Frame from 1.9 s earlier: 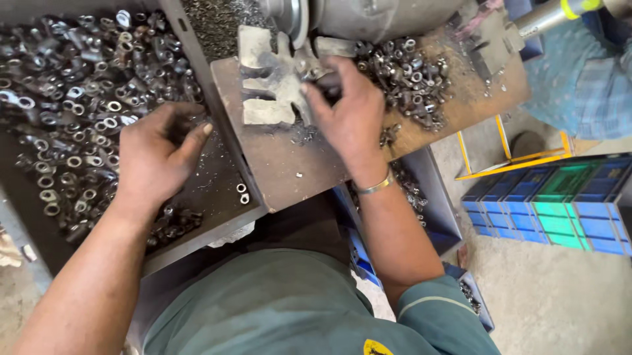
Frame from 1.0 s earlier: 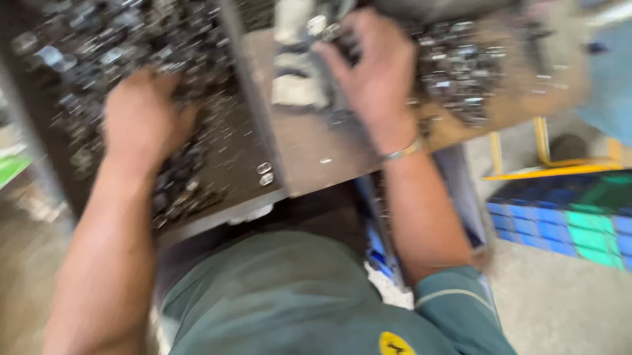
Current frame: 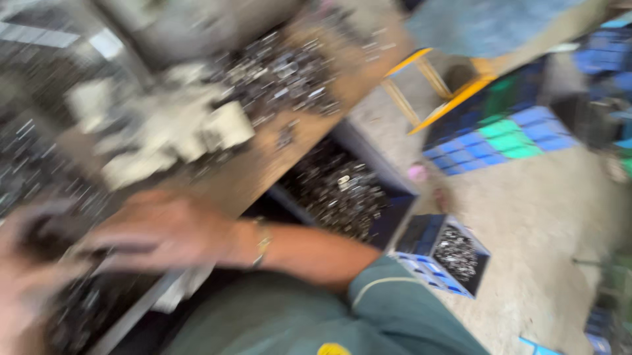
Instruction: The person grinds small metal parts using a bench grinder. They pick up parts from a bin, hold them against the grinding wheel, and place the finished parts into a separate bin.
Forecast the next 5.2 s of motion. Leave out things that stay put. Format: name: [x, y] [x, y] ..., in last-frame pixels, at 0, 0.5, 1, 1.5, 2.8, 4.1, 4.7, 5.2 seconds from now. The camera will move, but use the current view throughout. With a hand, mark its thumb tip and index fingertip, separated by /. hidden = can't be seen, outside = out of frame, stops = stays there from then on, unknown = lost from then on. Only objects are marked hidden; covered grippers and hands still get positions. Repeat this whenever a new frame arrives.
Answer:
small metal rocker arm: [84, 256] [160, 88] [160, 80] [151, 117] [161, 85] hidden hidden hidden
small metal rocker arm: hidden hidden hidden hidden hidden [206, 120] [159, 84] [166, 86]
left hand: [80, 238]/[72, 197] [89, 207]/[77, 198] [150, 244]/[139, 229] outside [88, 238]/[54, 235] [123, 253]/[95, 232] [10, 342]/outside outside
right hand: [111, 262]/[96, 237] [161, 101]/[175, 79] [156, 92]/[174, 73] [169, 122]/[174, 115] [164, 96]/[178, 70] [192, 130]/[198, 101] [158, 93]/[177, 75] [147, 101]/[168, 85]

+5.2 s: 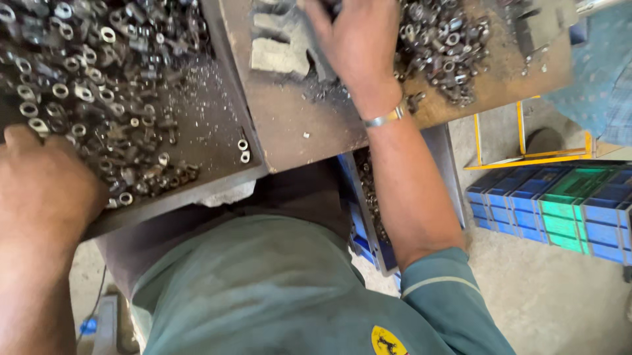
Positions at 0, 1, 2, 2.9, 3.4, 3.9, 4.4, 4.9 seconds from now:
small metal rocker arm: outside [347, 7] [326, 9] hidden hidden hidden hidden hidden
small metal rocker arm: hidden hidden hidden [260, 122] outside outside [336, 19] [335, 48]
left hand: [78, 171]/[58, 163] [175, 161]/[149, 136] [173, 141]/[157, 123] [245, 100]/[237, 100] [201, 81]/[187, 68] [187, 81]/[171, 73] [185, 83]/[171, 69] [243, 148]/[236, 122]
right hand: outside [338, 20]/outside [323, 19]/[344, 7] [259, 137]/[276, 104] [329, 10]/outside [329, 3]/outside [317, 6]/[341, 5] [341, 55]/[363, 50]

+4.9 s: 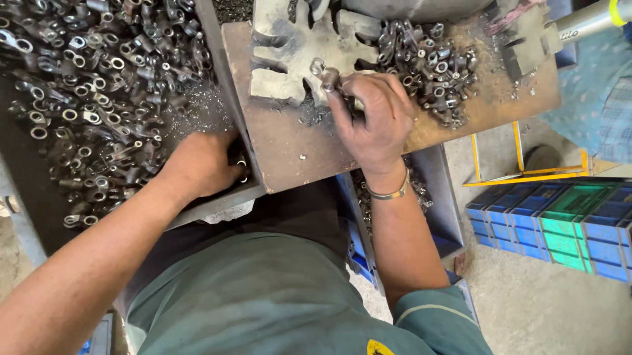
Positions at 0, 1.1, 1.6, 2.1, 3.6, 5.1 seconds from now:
small metal rocker arm: [242, 170] [285, 120] [321, 20] hidden [326, 27] hidden
left hand: [242, 169]/[236, 143] [265, 127]/[264, 102] [72, 108]/[38, 92] [74, 121]/[40, 92] outside [266, 96]/[268, 69]
right hand: [334, 83]/[353, 79] [301, 131]/[317, 103] [320, 36]/[344, 27] [307, 27]/[332, 15] [318, 42]/[343, 28] [297, 115]/[313, 93]

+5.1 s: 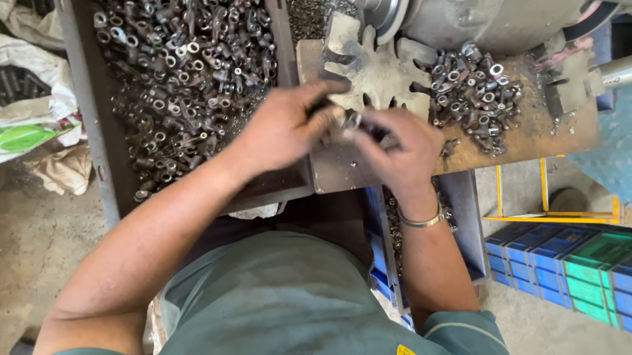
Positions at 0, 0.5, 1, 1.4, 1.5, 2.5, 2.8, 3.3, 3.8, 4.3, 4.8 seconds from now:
small metal rocker arm: [351, 121] [388, 52] [395, 46] [462, 42] hidden hidden hidden hidden hidden hidden hidden
small metal rocker arm: hidden hidden hidden hidden [272, 82] [392, 52] [396, 50] [377, 88] [365, 125] hidden hidden
small metal rocker arm: hidden hidden hidden hidden hidden hidden hidden hidden [270, 96] [318, 115] [392, 52]
left hand: [329, 107]/[334, 83] [246, 66]/[224, 44] [236, 73]/[224, 51] [258, 61]/[248, 65] [272, 73]/[269, 81] [294, 102]/[294, 91] [256, 58]/[255, 47] [236, 112]/[234, 85] [263, 94]/[272, 78] [301, 107]/[312, 84] [296, 107]/[295, 88]
right hand: [352, 127]/[372, 108] [378, 62]/[405, 58] [378, 52]/[407, 43] [436, 69]/[466, 60] [407, 90]/[433, 71] [383, 61]/[408, 57] [385, 54]/[413, 50] [378, 98]/[397, 96] [349, 113]/[370, 95] [324, 123]/[343, 102] [385, 60]/[412, 57]

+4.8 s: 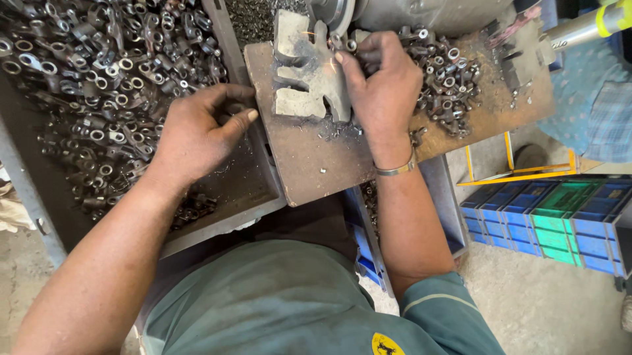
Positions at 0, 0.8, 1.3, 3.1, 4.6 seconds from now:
pile of small metal parts: [442, 81] [442, 81] [442, 81] [486, 139] [486, 158]
small metal rocker arm: [346, 44] [306, 108] [276, 132] hidden hidden
left hand: [253, 115]/[249, 94] [258, 112]/[256, 88] [246, 105]/[256, 89] [453, 170]/[473, 135] [441, 192]/[460, 165]
right hand: [340, 54]/[367, 47] [315, 116]/[326, 120] [301, 151]/[299, 140] [485, 126]/[470, 102] [498, 151]/[486, 128]

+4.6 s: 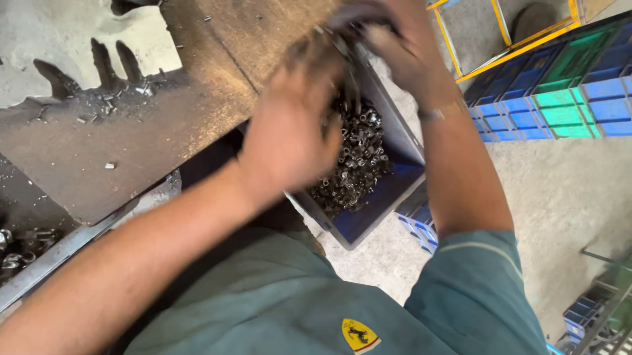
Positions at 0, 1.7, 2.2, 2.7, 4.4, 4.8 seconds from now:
grey plastic bin of metal parts: [25, 232] outside outside outside outside outside
left hand: [326, 124]/[335, 78] outside unknown
right hand: [385, 38]/[369, 6] [47, 259]/outside [46, 293]/outside [47, 279]/outside [87, 276]/[57, 260] [79, 237]/[55, 209]

